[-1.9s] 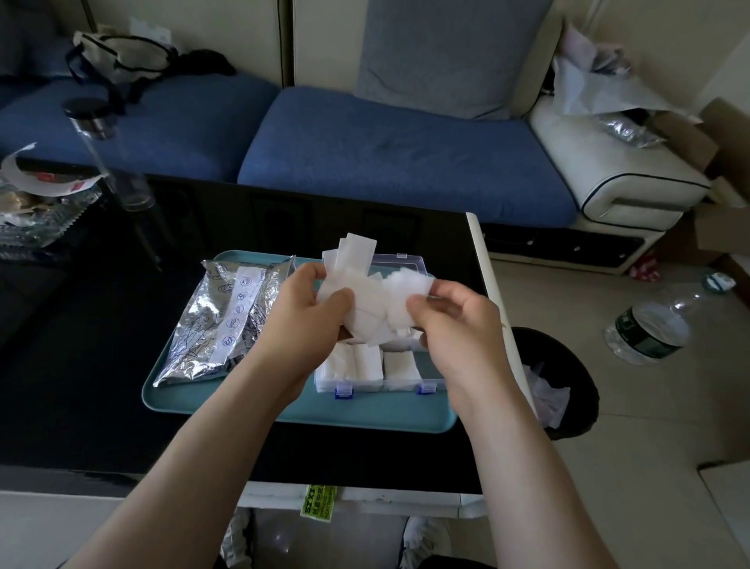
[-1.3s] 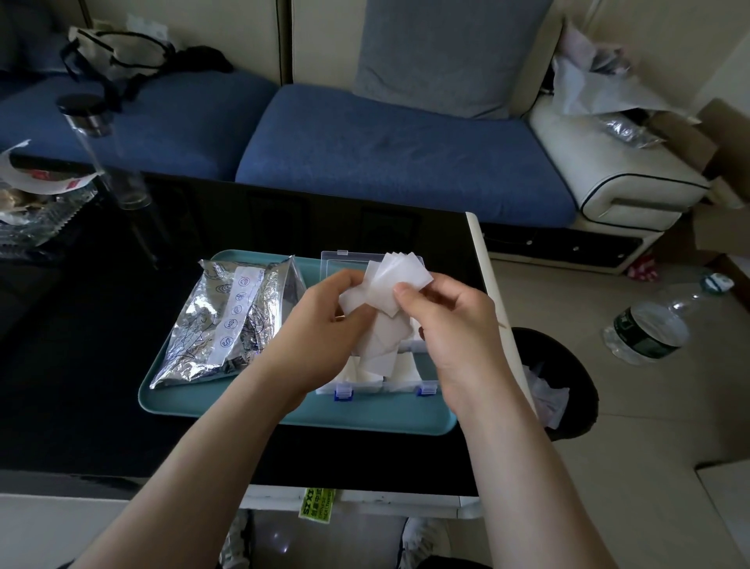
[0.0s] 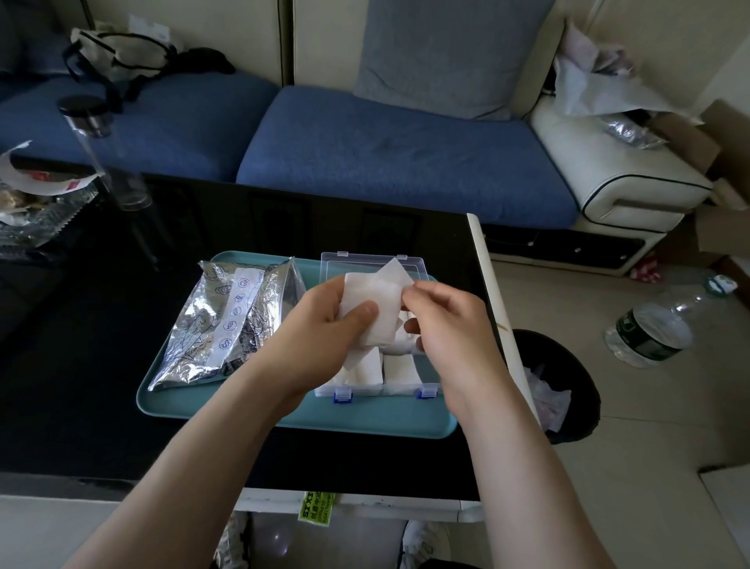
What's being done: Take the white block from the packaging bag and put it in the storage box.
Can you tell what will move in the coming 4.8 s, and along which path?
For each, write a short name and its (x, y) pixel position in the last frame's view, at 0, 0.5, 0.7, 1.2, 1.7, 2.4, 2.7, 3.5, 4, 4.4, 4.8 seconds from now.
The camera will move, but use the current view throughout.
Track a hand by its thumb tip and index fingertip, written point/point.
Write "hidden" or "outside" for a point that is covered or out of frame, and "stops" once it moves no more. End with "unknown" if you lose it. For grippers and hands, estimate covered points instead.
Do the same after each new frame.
stack of white pads: (371, 305) (365, 304) (359, 303) (361, 299) (349, 298) (372, 299) (368, 312) (367, 313) (404, 324) (408, 359) (399, 369)
bunch of white pads: hidden hidden hidden hidden hidden (345, 366) (343, 375) (353, 372) (362, 350) (348, 318) (347, 317)
left hand: (366, 304)/(380, 295) (359, 303)/(373, 294) (352, 300)/(368, 295) (361, 310)/(374, 304) (326, 291)/(347, 302) (367, 303)/(374, 326) (366, 309)/(373, 329) (372, 314)/(379, 331) (344, 326)/(366, 323) (321, 336)/(358, 332) (323, 358)/(352, 342)
right hand: (410, 290)/(398, 281) (445, 274)/(431, 271) (417, 296)/(403, 293) (365, 316)/(367, 283) (375, 314)/(374, 301) (368, 317)/(375, 265) (357, 349)/(370, 277) (377, 318)/(366, 273) (428, 310)/(409, 290) (424, 343)/(410, 331) (414, 355)/(419, 347)

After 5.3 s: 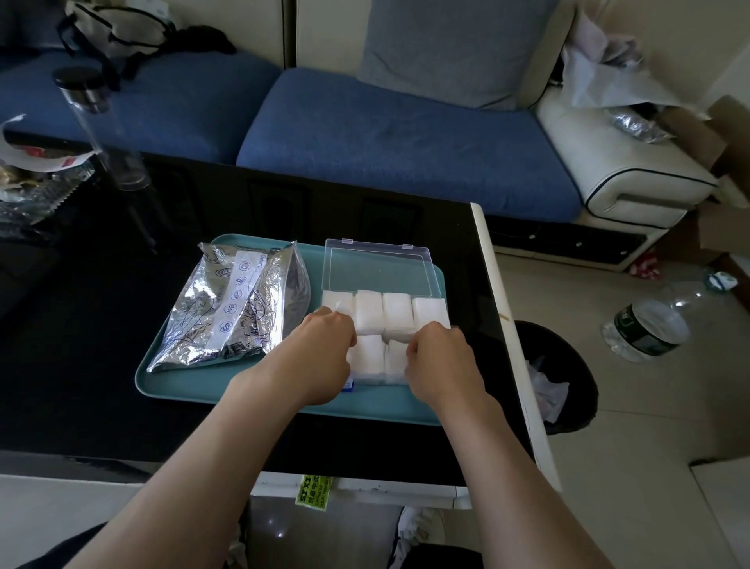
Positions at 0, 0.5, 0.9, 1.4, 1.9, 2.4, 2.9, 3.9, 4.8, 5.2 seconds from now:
bunch of white pads: (350, 301) (349, 301) (360, 279) (370, 280) (382, 280) (377, 303) (383, 298) (363, 282) stops
left hand: (328, 352)/(353, 332) (329, 328)/(367, 316) (358, 292)/(369, 255) (354, 295)/(364, 245) (378, 287)/(396, 280) (357, 305)/(379, 286) (375, 277)/(393, 299) (350, 282)/(354, 270) (349, 296)/(371, 288) (353, 293)/(371, 280)
right hand: (426, 356)/(415, 347) (424, 350)/(411, 343) (379, 303)/(378, 298) (417, 274)/(415, 263) (383, 288)/(384, 289) (440, 259)/(439, 250) (375, 289)/(397, 275) (409, 283)/(404, 287) (378, 290)/(384, 286) (389, 284)/(377, 278)

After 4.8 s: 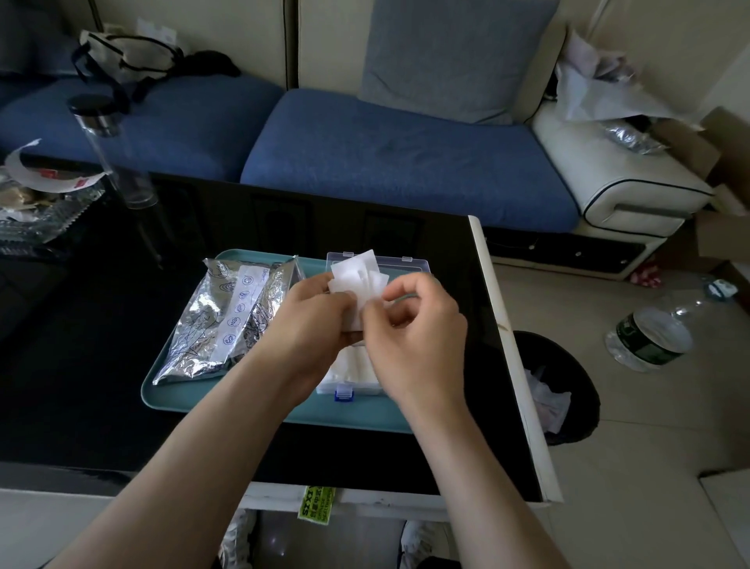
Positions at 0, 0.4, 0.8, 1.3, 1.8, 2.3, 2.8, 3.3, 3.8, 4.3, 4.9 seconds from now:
bunch of white pads: (359, 285) (358, 290) (369, 288) (347, 297) (362, 301) (365, 321) (363, 286) (350, 285) (358, 290) (352, 314) (361, 317)
left hand: (348, 308)/(369, 300) (352, 305)/(368, 292) (370, 290)/(382, 319) (334, 276)/(380, 293) (342, 267)/(383, 298) (359, 324)/(394, 327) (357, 280)/(382, 274) (341, 279)/(370, 270) (373, 285)/(390, 282) (383, 313)/(391, 316) (363, 331)/(375, 325)
right hand: (375, 302)/(380, 299) (386, 296)/(374, 290) (376, 290)/(386, 300) (413, 282)/(411, 274) (388, 288)/(396, 275) (412, 280)/(401, 284) (386, 285)/(383, 289) (385, 282)/(378, 295) (377, 291)/(367, 297) (343, 361)/(346, 281) (361, 320)/(347, 297)

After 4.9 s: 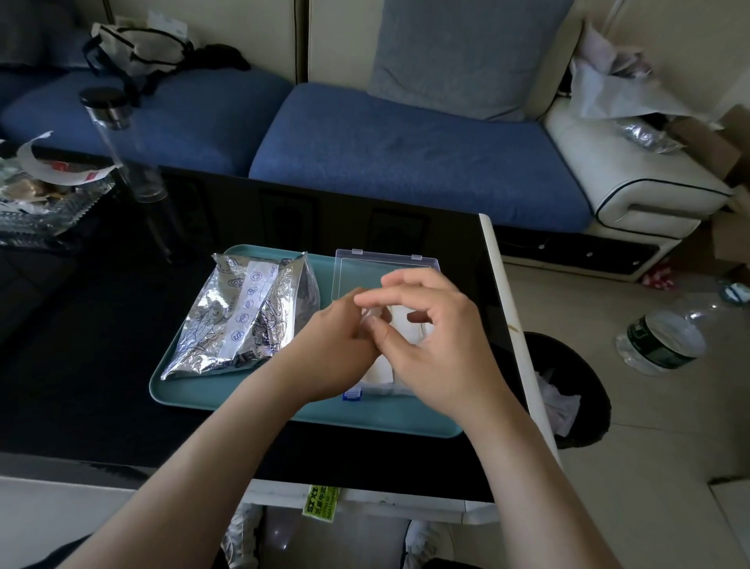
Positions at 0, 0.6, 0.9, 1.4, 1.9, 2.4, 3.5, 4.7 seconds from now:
bunch of white pads: (373, 317) (382, 324) (389, 314) (370, 321) (370, 324) (363, 321) (379, 303) (396, 315)
left hand: (373, 331)/(386, 325) (382, 344)/(390, 359) (404, 326)/(406, 346) (371, 262)/(405, 327) (413, 313)/(411, 339) (402, 327)/(410, 330) (385, 319)/(397, 322) (385, 314)/(420, 286)
right hand: (372, 319)/(359, 296) (376, 326)/(371, 319) (413, 280)/(410, 280) (390, 299)/(394, 290) (413, 311)/(376, 285) (343, 372)/(361, 274) (387, 309)/(389, 301) (419, 300)/(413, 310)

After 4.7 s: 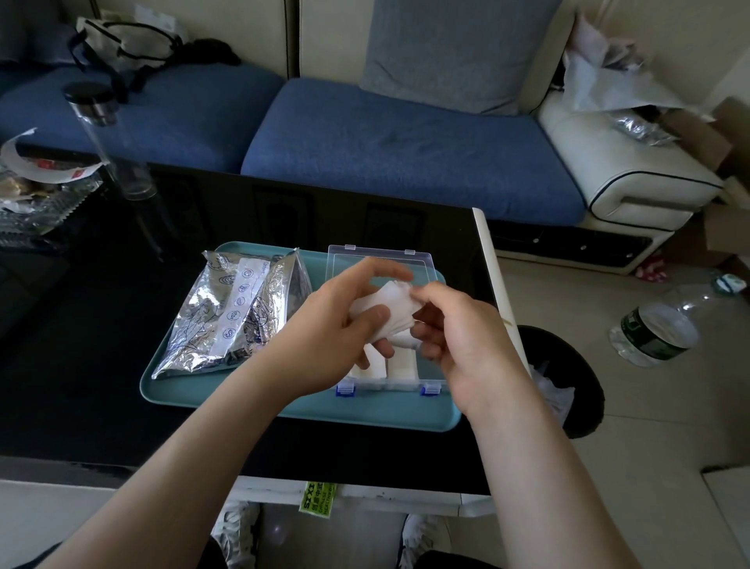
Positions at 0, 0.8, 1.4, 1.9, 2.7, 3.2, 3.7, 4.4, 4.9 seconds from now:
bunch of white pads: (387, 310) (389, 312) (379, 311) (377, 305) (380, 317) (412, 320) (401, 360) (389, 361) hidden
left hand: (376, 309)/(410, 280) (374, 322)/(387, 302) (358, 296)/(387, 286) (349, 299)/(381, 290) (362, 330)/(385, 334) (354, 328)/(363, 318) (352, 381)/(377, 364) (317, 321)/(338, 302) (282, 296)/(233, 290)
right hand: (411, 294)/(404, 305) (433, 273)/(423, 271) (393, 289)/(396, 277) (386, 302)/(392, 295) (357, 344)/(374, 277) (430, 315)/(417, 302) (405, 350)/(417, 340) (411, 333)/(403, 336) (330, 315)/(312, 312)

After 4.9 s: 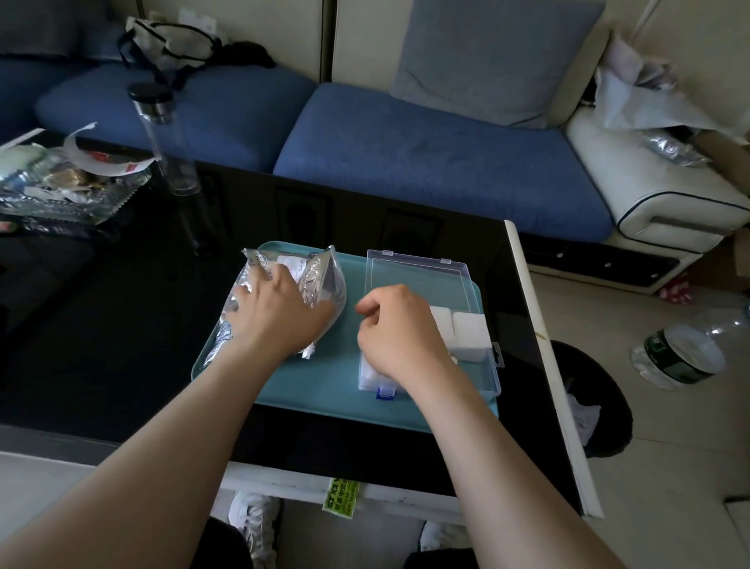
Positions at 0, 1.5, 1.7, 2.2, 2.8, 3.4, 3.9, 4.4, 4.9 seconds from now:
handful of white pads: hidden hidden hidden (347, 275) (442, 286) (440, 273) (447, 281) (445, 281) (441, 290)
left hand: (332, 298)/(282, 289) (280, 316)/(273, 305) (275, 317)/(270, 306) (308, 293)/(289, 269) (447, 271)/(451, 292) (438, 259)/(440, 270) (448, 267)/(453, 272) (446, 266)/(450, 271) (440, 272)/(450, 287)
right hand: (381, 320)/(361, 316) (309, 311)/(313, 324) (301, 316)/(309, 328) (340, 278)/(346, 282) (442, 284)/(448, 268) (472, 268)/(483, 275) (474, 271)/(481, 268) (472, 268)/(476, 262) (465, 274)/(470, 266)

